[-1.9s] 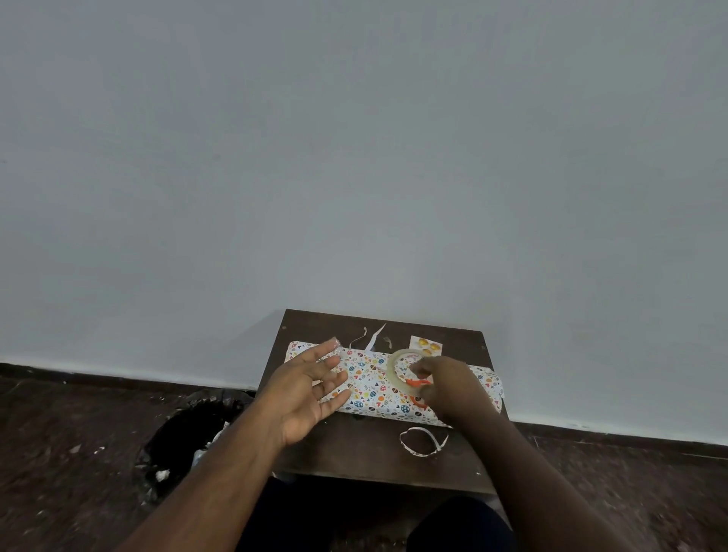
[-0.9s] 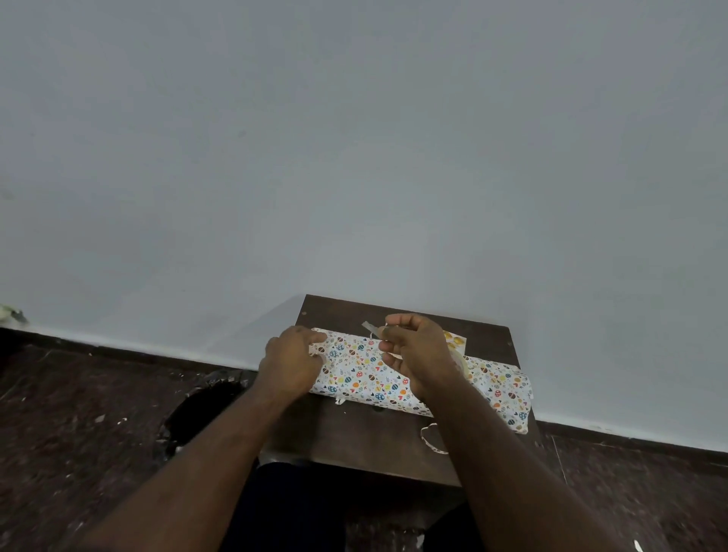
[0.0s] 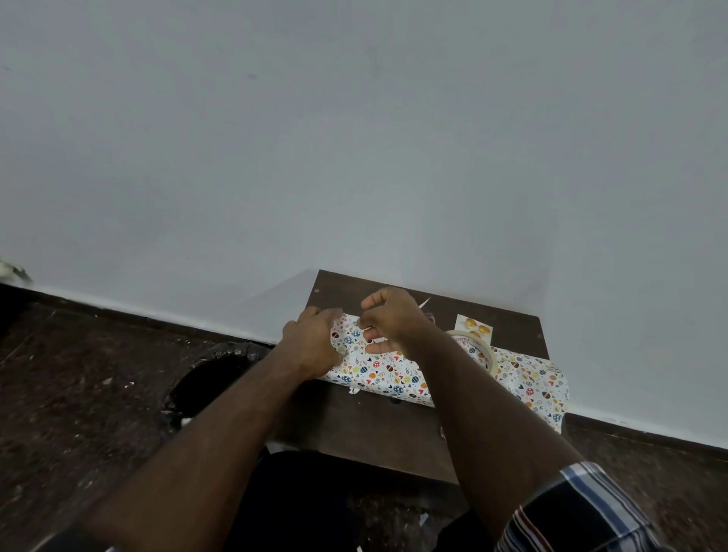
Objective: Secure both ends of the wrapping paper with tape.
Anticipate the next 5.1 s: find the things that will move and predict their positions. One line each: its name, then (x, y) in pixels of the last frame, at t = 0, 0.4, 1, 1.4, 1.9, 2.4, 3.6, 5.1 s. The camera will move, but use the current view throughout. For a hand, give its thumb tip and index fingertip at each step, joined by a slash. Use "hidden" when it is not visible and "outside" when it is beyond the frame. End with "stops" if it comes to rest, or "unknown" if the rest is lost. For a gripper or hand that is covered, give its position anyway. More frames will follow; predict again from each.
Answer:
box wrapped in patterned paper: (430, 368) (430, 367) (429, 367) (430, 368) (429, 369) (424, 368) (432, 370) (483, 274)
roll of clear tape: (469, 355) (469, 355) (469, 355) (469, 355) (469, 355) (457, 356) (458, 321) (485, 342)
orange-handled scissors: (477, 380) (477, 380) (477, 380) (477, 380) (477, 380) (477, 380) (462, 341) hidden
left hand: (342, 357)/(339, 307) (342, 357)/(345, 317) (341, 354)/(345, 320) (340, 356)/(344, 322) (340, 356)/(346, 324) (360, 343)/(363, 317) (424, 326)/(432, 333) (475, 340)/(447, 227)
right hand: (362, 324)/(362, 310) (361, 325)/(363, 311) (361, 323)/(365, 319) (357, 327)/(368, 327) (374, 328)/(381, 322) (428, 369)/(453, 320) (466, 305)/(477, 293) (686, 264)/(710, 283)

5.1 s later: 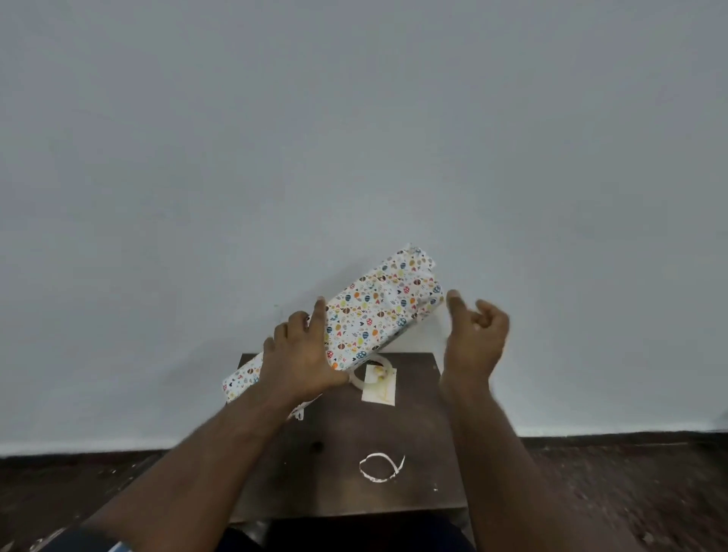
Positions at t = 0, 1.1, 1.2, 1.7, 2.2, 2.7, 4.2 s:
box wrapped in patterned paper: (345, 324) (304, 372) (305, 365) (338, 367) (350, 353) (351, 352) (320, 372)
long thin strip of wrapping paper: (300, 410) (300, 410) (300, 410) (300, 410) (279, 402) (289, 381) (245, 439)
left hand: (355, 375)/(319, 297) (298, 344)/(282, 308) (297, 332)/(278, 298) (329, 349)/(318, 310) (289, 387)/(292, 394) (280, 357)/(285, 360) (310, 349)/(296, 314)
right hand: (450, 291)/(473, 299) (347, 308)/(334, 271) (341, 302)/(335, 247) (341, 389)/(352, 335) (363, 383)/(363, 339) (367, 385)/(363, 341) (352, 310)/(364, 248)

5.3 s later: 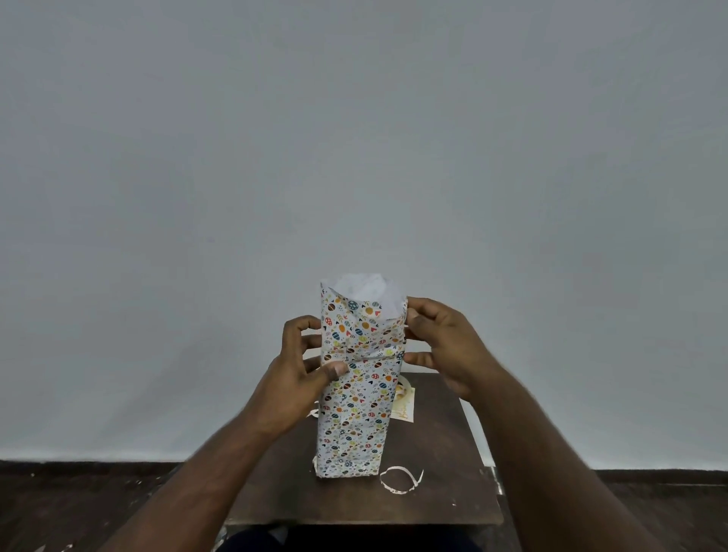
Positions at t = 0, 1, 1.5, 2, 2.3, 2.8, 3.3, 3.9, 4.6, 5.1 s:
box wrapped in patterned paper: (358, 381) (354, 393) stops
left hand: (347, 360)/(323, 322) (354, 334)/(352, 324) (352, 346)/(359, 323) (354, 328)/(342, 299) (361, 354)/(357, 328) (354, 324)/(340, 312) (365, 354)/(361, 355) (367, 337)/(355, 349) (354, 361)/(340, 351) (345, 352)/(352, 359)
right hand: (408, 313)/(392, 304) (390, 315)/(371, 311) (371, 331)/(367, 329) (371, 330)/(373, 329) (373, 327)/(375, 329) (379, 324)/(375, 326) (377, 325)/(375, 328) (384, 318)/(377, 328) (378, 347)/(386, 347) (377, 344)/(378, 338)

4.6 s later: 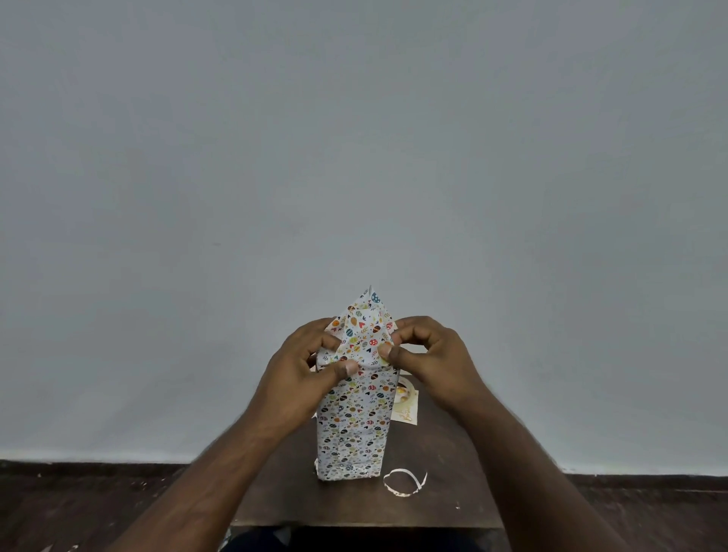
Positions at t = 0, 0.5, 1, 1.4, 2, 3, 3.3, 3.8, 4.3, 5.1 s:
left hand: (357, 362)/(344, 352) (348, 353)/(356, 360) (355, 347)/(355, 341) (363, 342)/(364, 323) (371, 326)/(367, 316) (361, 349)/(348, 351) (358, 347)/(343, 334) (353, 351)/(357, 333) stops
right hand: (382, 348)/(390, 348) (381, 345)/(382, 339) (379, 344)/(378, 339) (377, 343)/(376, 338) (375, 344)/(377, 335) (380, 345)/(394, 328) (387, 356)/(390, 321) (389, 356)/(385, 326) (387, 337)/(384, 345) (391, 343)/(386, 327)

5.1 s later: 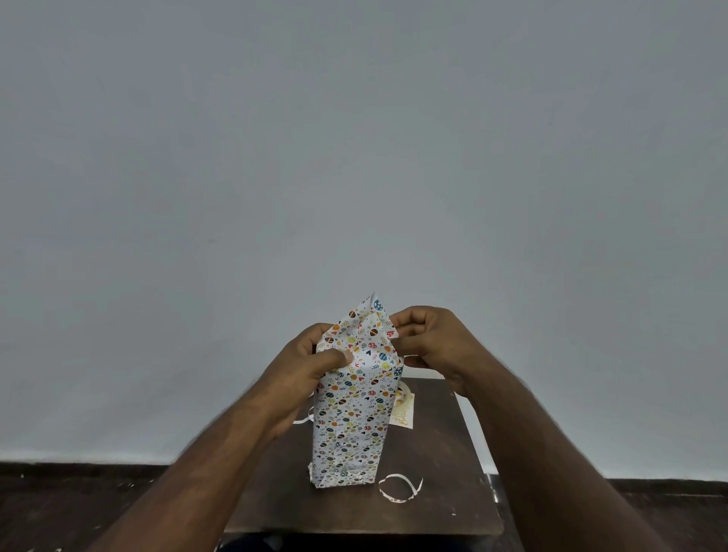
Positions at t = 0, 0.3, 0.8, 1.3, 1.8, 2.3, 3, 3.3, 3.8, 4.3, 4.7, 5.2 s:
box wrapped in patterned paper: (355, 401) (356, 402) (355, 402) (354, 402) (353, 403) (349, 408) (350, 410) (348, 409) (347, 410) (350, 414) (353, 384) (356, 434)
left hand: (351, 357)/(356, 336) (352, 357)/(356, 337) (347, 358)/(353, 340) (347, 354)/(350, 341) (346, 355)/(347, 330) (341, 360)/(341, 337) (345, 363)/(342, 354) (344, 349)/(339, 356) (347, 363)/(338, 353) (358, 370)/(346, 351) (349, 357)/(313, 303) (303, 400)/(272, 381)
right hand: (389, 348)/(384, 330) (386, 351)/(382, 333) (391, 355)/(384, 339) (376, 353)/(375, 344) (375, 344)/(369, 340) (381, 346)/(365, 333) (391, 352)/(365, 341) (390, 351)/(361, 343) (355, 361)/(352, 326) (360, 374)/(346, 333) (382, 346)/(380, 315) (420, 414)/(422, 417)

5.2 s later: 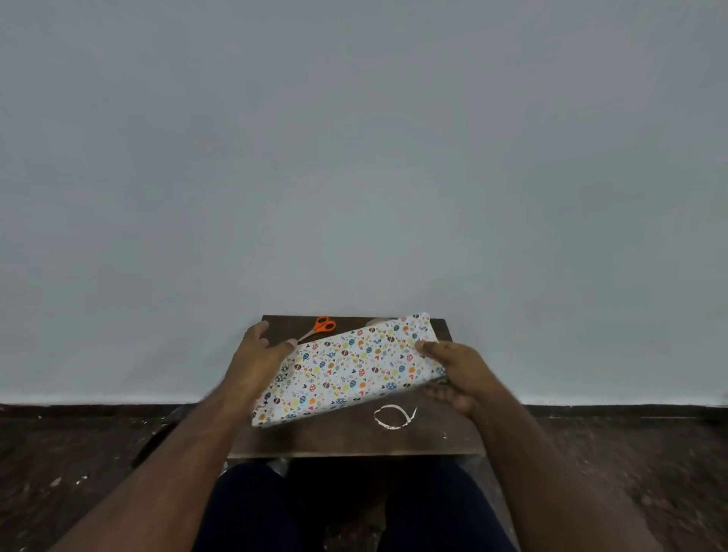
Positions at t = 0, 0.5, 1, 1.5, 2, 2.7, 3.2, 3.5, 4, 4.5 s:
box wrapped in patterned paper: (350, 369) (335, 382) (346, 376) (350, 400) stops
roll of clear tape: (382, 323) (382, 323) (382, 323) (382, 323) (382, 323) (382, 323) (376, 315) (373, 312) (363, 288) (330, 337)
left hand: (296, 338)/(265, 321) (289, 356)/(269, 335) (304, 350)/(300, 331) (307, 384)/(307, 367) (304, 383)/(309, 367) (325, 383)/(329, 374) (324, 382)/(326, 372) (320, 374)/(322, 368) (339, 331)/(340, 313) (340, 356)/(338, 322)
right hand: (414, 348)/(417, 351) (391, 368)/(392, 371) (409, 369)/(408, 373) (410, 387)/(419, 395) (408, 387)/(428, 378) (415, 394)/(415, 398) (403, 343)/(397, 335) (391, 346)/(381, 336) (380, 334)/(383, 319) (368, 336)/(370, 325)

